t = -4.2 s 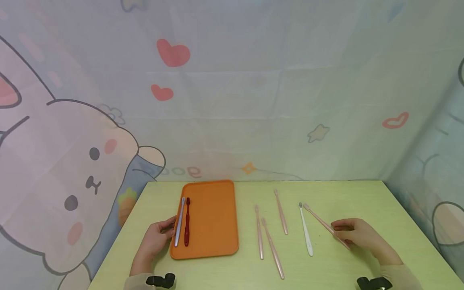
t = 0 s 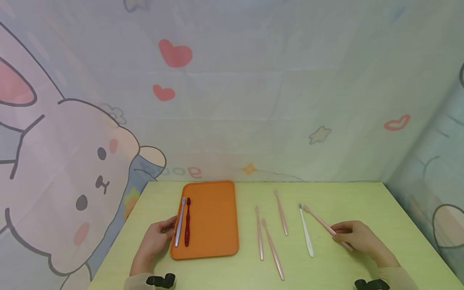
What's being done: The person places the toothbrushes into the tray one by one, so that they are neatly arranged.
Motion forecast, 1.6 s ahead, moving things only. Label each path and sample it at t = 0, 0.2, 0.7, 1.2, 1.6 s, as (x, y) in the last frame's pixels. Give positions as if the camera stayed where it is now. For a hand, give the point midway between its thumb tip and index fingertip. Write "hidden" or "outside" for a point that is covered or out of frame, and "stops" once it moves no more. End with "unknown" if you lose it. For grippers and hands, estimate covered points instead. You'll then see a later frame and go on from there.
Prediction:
pink toothbrush: (328, 228) (325, 225) (310, 216) (297, 215) (287, 214)
right hand: (324, 226) (321, 224) (306, 218) (293, 216) (284, 214)

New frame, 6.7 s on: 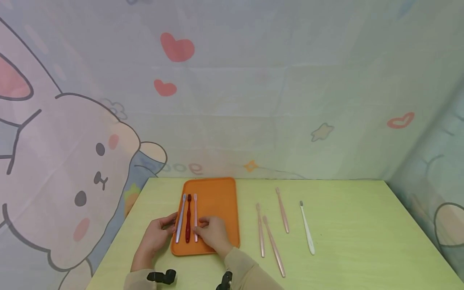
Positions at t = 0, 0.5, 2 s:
right hand: (197, 220) (198, 219) (253, 203)

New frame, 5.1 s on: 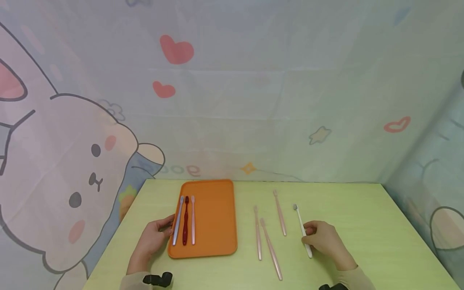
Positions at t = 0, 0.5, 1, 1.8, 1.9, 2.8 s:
white toothbrush: (303, 231) (303, 231) (299, 228) (275, 223) (270, 222) (231, 222)
right hand: (297, 228) (298, 228) (293, 224) (271, 219) (267, 219) (229, 219)

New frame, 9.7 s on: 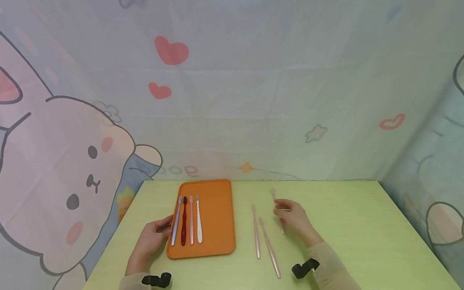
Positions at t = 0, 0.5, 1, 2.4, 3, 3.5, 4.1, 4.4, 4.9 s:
pink toothbrush: (278, 212) (278, 212) (278, 212) (277, 210) (278, 210) (272, 210) (250, 206) (239, 209) (229, 212)
right hand: (271, 202) (277, 207) (276, 209) (275, 210) (277, 211) (268, 206) (249, 207) (240, 209) (230, 213)

